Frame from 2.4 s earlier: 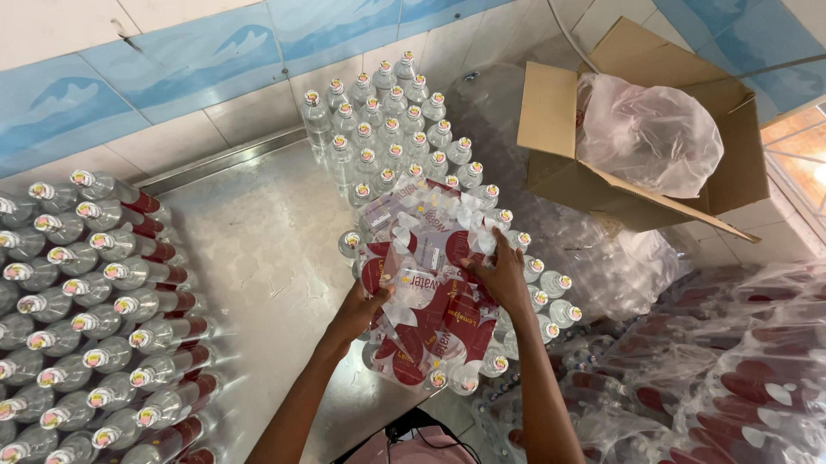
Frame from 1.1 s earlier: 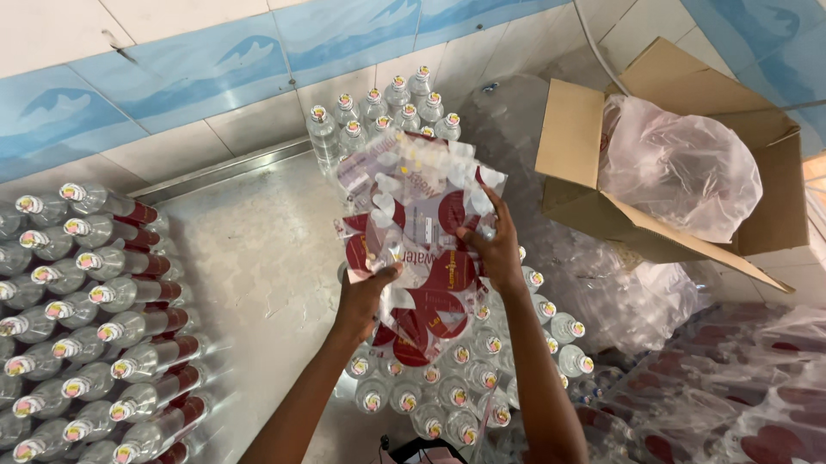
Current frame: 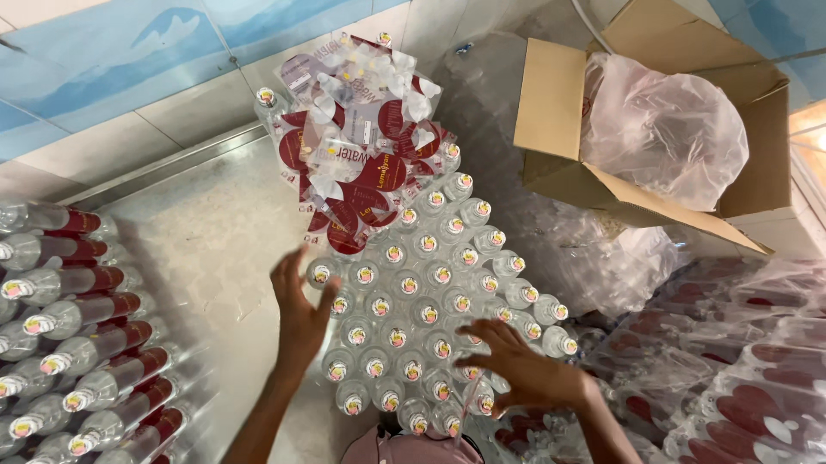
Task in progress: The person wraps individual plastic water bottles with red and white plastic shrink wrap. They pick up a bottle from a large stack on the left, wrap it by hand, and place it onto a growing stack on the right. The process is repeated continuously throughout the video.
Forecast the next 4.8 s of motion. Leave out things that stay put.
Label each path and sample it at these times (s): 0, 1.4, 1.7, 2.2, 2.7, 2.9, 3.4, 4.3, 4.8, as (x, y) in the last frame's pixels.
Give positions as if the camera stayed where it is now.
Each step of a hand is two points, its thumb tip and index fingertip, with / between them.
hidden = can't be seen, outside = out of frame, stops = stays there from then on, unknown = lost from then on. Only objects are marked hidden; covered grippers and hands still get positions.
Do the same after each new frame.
clear water bottle: (324, 280) (252, 420) (232, 446) hidden hidden hidden (236, 449) (259, 416) (249, 428)
red and white sleeve label: (470, 384) (292, 395) (279, 390) (261, 423) (240, 427) (246, 414) (247, 404) (272, 388) (271, 407)
left hand: (334, 283)/(306, 247) (249, 428)/(246, 403) (232, 452)/(230, 412) outside/(222, 435) (239, 453)/(220, 449) (222, 460)/(203, 433) (227, 457)/(212, 423) (253, 447)/(226, 409) (238, 452)/(218, 415)
right hand: (492, 417)/(454, 368) (283, 446)/(301, 401) (270, 451)/(286, 413) outside/(260, 434) (241, 459)/(233, 428) (247, 440)/(240, 421) (244, 438)/(237, 419) (267, 422)/(272, 385) (245, 436)/(259, 382)

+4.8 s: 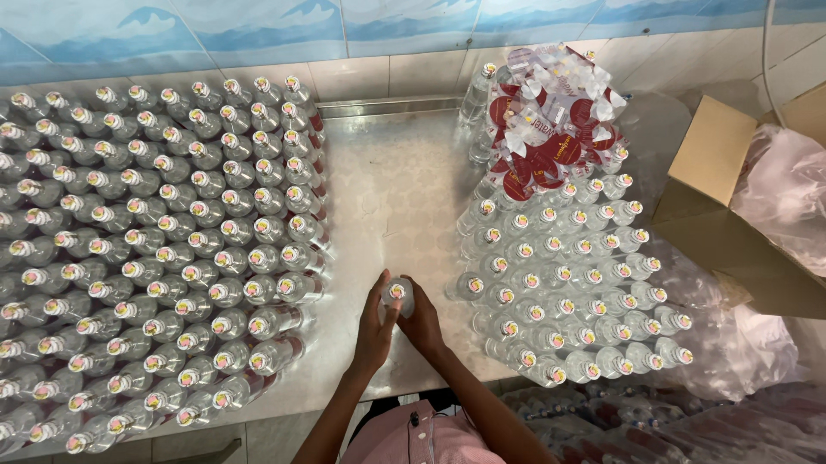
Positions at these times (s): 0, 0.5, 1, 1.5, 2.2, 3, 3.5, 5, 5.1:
clear water bottle: (399, 298) (401, 299) (401, 296) (343, 321) (297, 316) (301, 328) stops
clear water bottle: (470, 287) (470, 287) (470, 287) (470, 287) (470, 287) (438, 291) (403, 310) hidden hidden
red and white sleeve label: (400, 303) (401, 303) hidden hidden (315, 319) (319, 324) (319, 324) hidden hidden
red and white sleeve label: hidden hidden hidden hidden (554, 155) (519, 234) (442, 262) (405, 286) (406, 288)
left hand: (396, 304)/(388, 273) (405, 299)/(398, 277) (406, 301)/(398, 280) (347, 327)/(335, 305) (316, 327)/(301, 306) (449, 301)/(435, 272) (422, 315)/(407, 284) (375, 298)/(381, 293) (379, 300)/(380, 292)
right hand: (384, 309)/(405, 275) (389, 311)/(403, 277) (391, 309)/(404, 277) (393, 336)/(401, 295) (558, 177)/(551, 154) (536, 246)/(537, 237) (453, 296)/(456, 285) (416, 301)/(417, 282) (417, 301)/(415, 280)

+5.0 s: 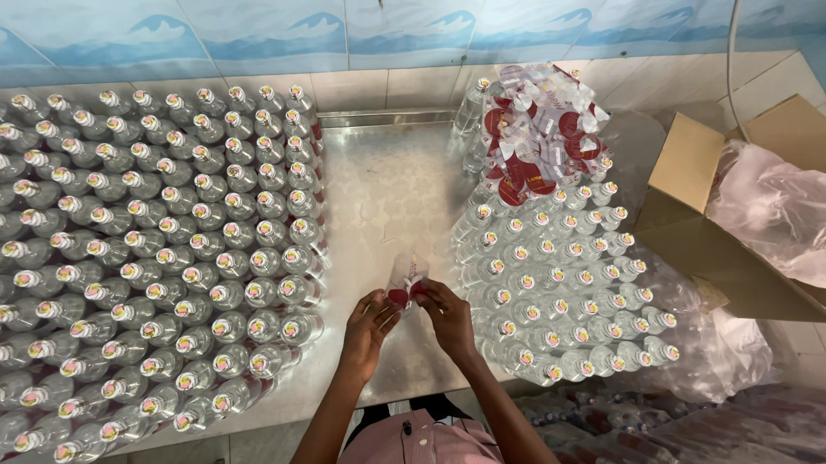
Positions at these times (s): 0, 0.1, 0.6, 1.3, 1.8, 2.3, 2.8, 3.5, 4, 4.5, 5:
clear water bottle: hidden hidden (411, 311) (405, 306) (402, 307) (405, 305) (405, 306) (346, 361) hidden hidden hidden
red and white sleeve label: (407, 284) (407, 285) (411, 307) (405, 308) (402, 313) hidden hidden (352, 352) hidden hidden hidden
red and white sleeve label: hidden hidden hidden hidden hidden hidden hidden hidden hidden (553, 163) (586, 158)
left hand: (378, 296)/(382, 291) (381, 297)/(381, 290) (396, 305)/(390, 287) (411, 323)/(394, 287) (393, 325)/(385, 289) (410, 310)/(402, 286) (411, 310)/(402, 289) (353, 370)/(343, 356) unknown
right hand: (418, 297)/(419, 279) (419, 297)/(417, 276) (424, 312)/(419, 294) (415, 321)/(415, 291) (401, 317)/(409, 292) (391, 319)/(405, 285) (391, 320)/(405, 288) (388, 349)/(399, 303) (465, 256)/(469, 229) (557, 170)/(555, 149) (591, 164)/(591, 159)

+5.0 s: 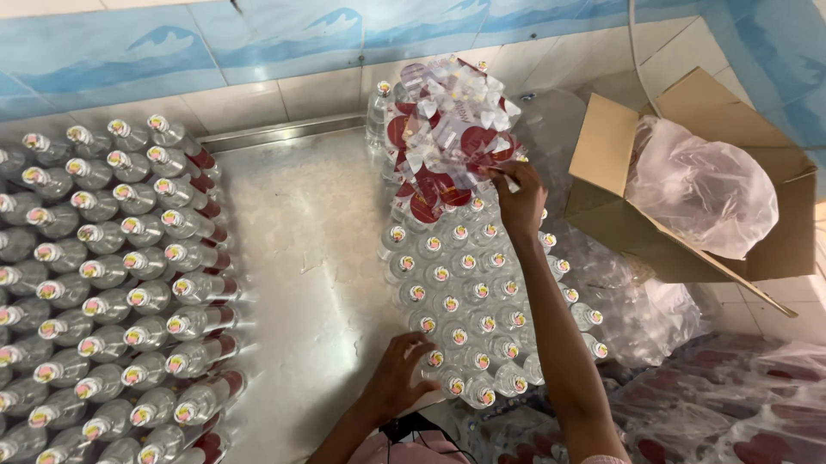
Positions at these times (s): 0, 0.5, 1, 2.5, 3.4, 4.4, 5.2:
clear water bottle: (431, 358) (398, 363) (323, 350) hidden (310, 358) (317, 355) (318, 354)
red and white sleeve label: (488, 168) (467, 184) (355, 293) (319, 334) (320, 345) (325, 342) (328, 353)
left hand: (439, 384)/(433, 348) (391, 375)/(393, 353) (321, 358)/(318, 335) (268, 359)/(285, 348) (301, 345)/(292, 332) (304, 382)/(292, 353) (321, 362)/(310, 334)
right hand: (493, 173)/(493, 168) (475, 211)/(483, 205) (366, 313)/(375, 284) (320, 358)/(321, 334) (331, 363)/(320, 342) (322, 369)/(333, 338) (305, 369)/(320, 327)

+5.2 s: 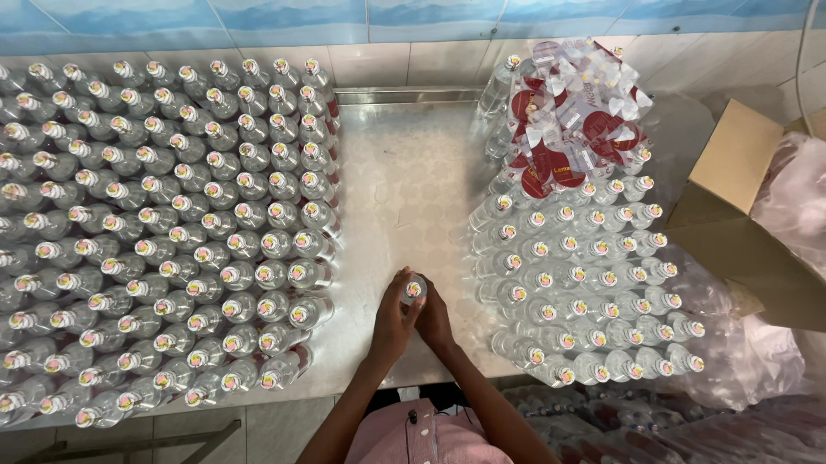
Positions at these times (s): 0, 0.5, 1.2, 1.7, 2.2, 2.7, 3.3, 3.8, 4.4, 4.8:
clear water bottle: (414, 294) (414, 293) (356, 342) (319, 344) stops
clear water bottle: (523, 351) (523, 351) (523, 351) (523, 351) (523, 351) (510, 351) (415, 291) hidden hidden hidden
red and white sleeve label: (414, 299) hidden hidden (329, 336) stops
red and white sleeve label: hidden hidden hidden (553, 162) (555, 166) (559, 159) (470, 213) (407, 283) (412, 286) (417, 277)
left hand: (420, 299)/(413, 273) (423, 298)/(413, 277) (357, 349)/(352, 331) (318, 355)/(304, 337) (486, 360)/(495, 328) (517, 369)/(518, 333) (427, 304)/(418, 272) (397, 284)/(393, 264) (427, 280)/(410, 268) (389, 275)/(403, 276)
right hand: (397, 306)/(416, 272) (398, 305)/(414, 274) (362, 361)/(363, 314) (553, 209)/(537, 186) (564, 187)/(560, 178) (587, 176)/(594, 172) (500, 233)/(502, 227) (413, 323)/(407, 319) (424, 294)/(435, 266) (434, 284)/(438, 267)

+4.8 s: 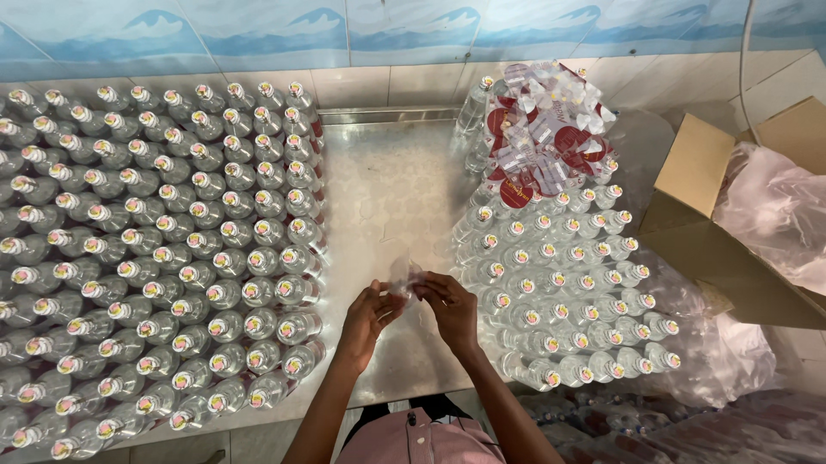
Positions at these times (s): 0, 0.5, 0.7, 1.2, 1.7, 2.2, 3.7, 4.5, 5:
clear water bottle: hidden hidden (405, 296) (406, 295) (403, 299) (404, 298) (359, 145) (345, 111) (345, 111)
red and white sleeve label: (403, 282) (401, 286) (400, 292) (406, 293) (403, 304) hidden (362, 162) (354, 128) (354, 128)
red and white sleeve label: hidden hidden hidden hidden hidden (515, 189) (515, 189) (513, 186) (523, 219)
left hand: (375, 282)/(389, 284) (392, 287)/(390, 278) (383, 290)/(380, 277) (405, 310)/(394, 274) (405, 312)/(389, 278) (411, 300)/(404, 274) (353, 139)/(354, 129) (424, 201)/(422, 178) (506, 318)/(503, 294)
right hand: (419, 289)/(423, 272) (419, 300)/(415, 284) (422, 301)/(415, 287) (412, 304)/(421, 278) (413, 308)/(417, 284) (392, 309)/(409, 277) (498, 294)/(502, 269) (527, 197)/(519, 190) (554, 230)/(556, 224)

